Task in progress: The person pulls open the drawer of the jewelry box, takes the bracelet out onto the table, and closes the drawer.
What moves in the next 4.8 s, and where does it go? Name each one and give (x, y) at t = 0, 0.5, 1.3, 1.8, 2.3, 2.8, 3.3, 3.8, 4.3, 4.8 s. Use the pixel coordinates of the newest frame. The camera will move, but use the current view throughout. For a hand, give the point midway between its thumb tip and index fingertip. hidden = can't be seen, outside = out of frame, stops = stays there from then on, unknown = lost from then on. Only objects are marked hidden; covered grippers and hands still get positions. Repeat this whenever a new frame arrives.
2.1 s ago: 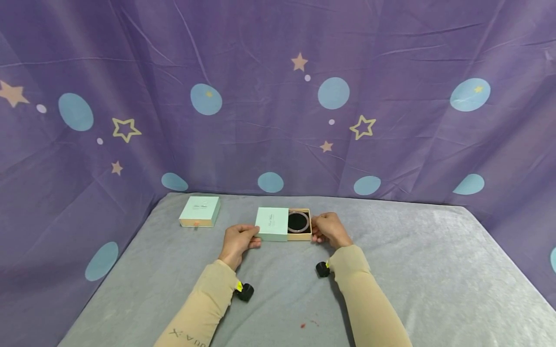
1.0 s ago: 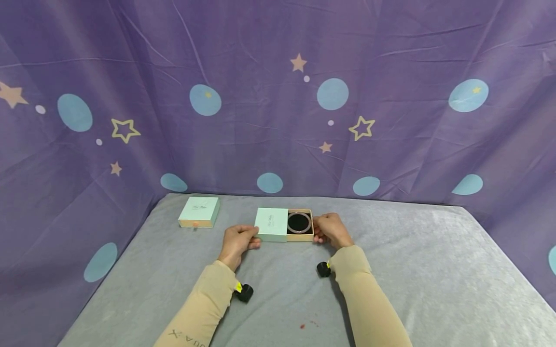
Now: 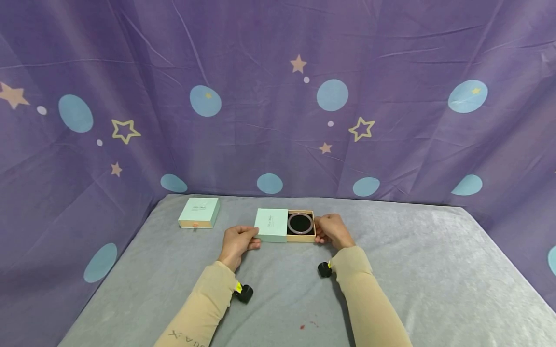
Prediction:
right hand: (309, 227) (309, 227) (314, 221) (313, 212) (303, 213) (293, 217) (290, 219) (288, 221) stops

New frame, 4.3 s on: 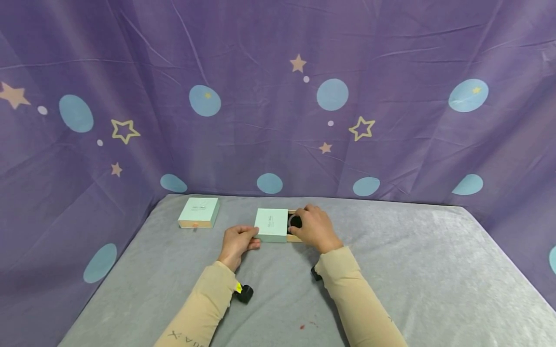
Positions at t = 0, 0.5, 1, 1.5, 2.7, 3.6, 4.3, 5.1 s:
pale pink bangle bracelet: (299, 223) (299, 223) (297, 222) (297, 222) (302, 219) (314, 216) (322, 216) (328, 220)
right hand: (286, 222) (285, 222) (283, 222) (283, 221) (291, 217) (303, 215) (310, 216) (318, 221)

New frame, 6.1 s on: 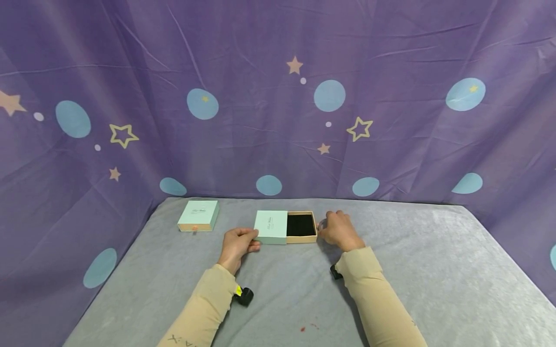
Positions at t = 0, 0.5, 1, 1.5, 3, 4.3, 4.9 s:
right hand: (318, 228) (318, 229) (318, 224) (314, 217) (310, 227) (305, 226) (299, 230)

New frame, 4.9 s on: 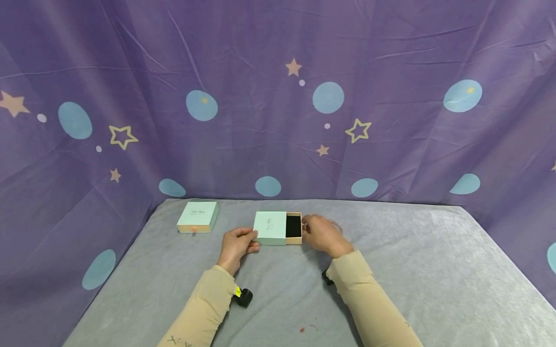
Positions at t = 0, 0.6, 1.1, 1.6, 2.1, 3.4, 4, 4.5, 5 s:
right hand: (298, 231) (296, 234) (292, 234) (291, 235) (291, 236) (283, 239) (282, 241) (284, 240) (282, 229)

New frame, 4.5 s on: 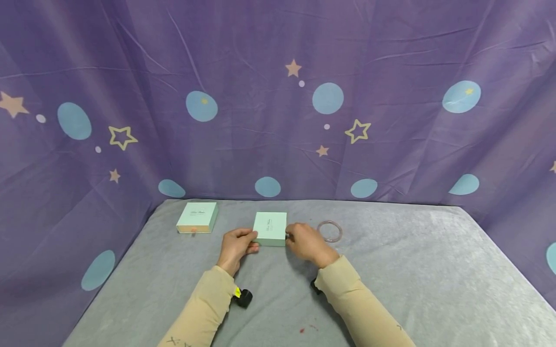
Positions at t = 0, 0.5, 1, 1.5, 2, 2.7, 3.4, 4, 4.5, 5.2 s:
right hand: (284, 241) (281, 229) (281, 218) (278, 214) (279, 216) (280, 220) (282, 223) stops

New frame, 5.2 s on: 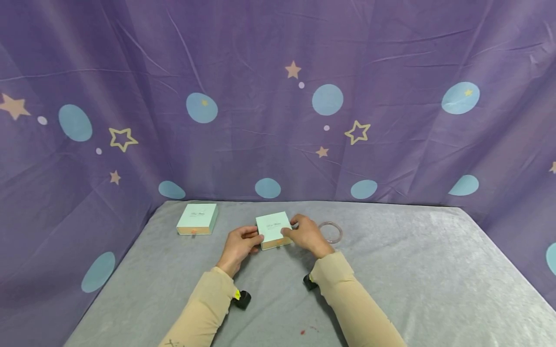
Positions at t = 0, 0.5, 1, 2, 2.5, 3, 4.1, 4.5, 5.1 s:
left hand: (255, 231) (255, 231) (254, 231) (254, 231) (254, 231) (254, 231) (236, 222) (226, 220) (206, 217)
right hand: (279, 227) (279, 227) (279, 227) (279, 229) (279, 228) (279, 228) (275, 219) (268, 219) (253, 217)

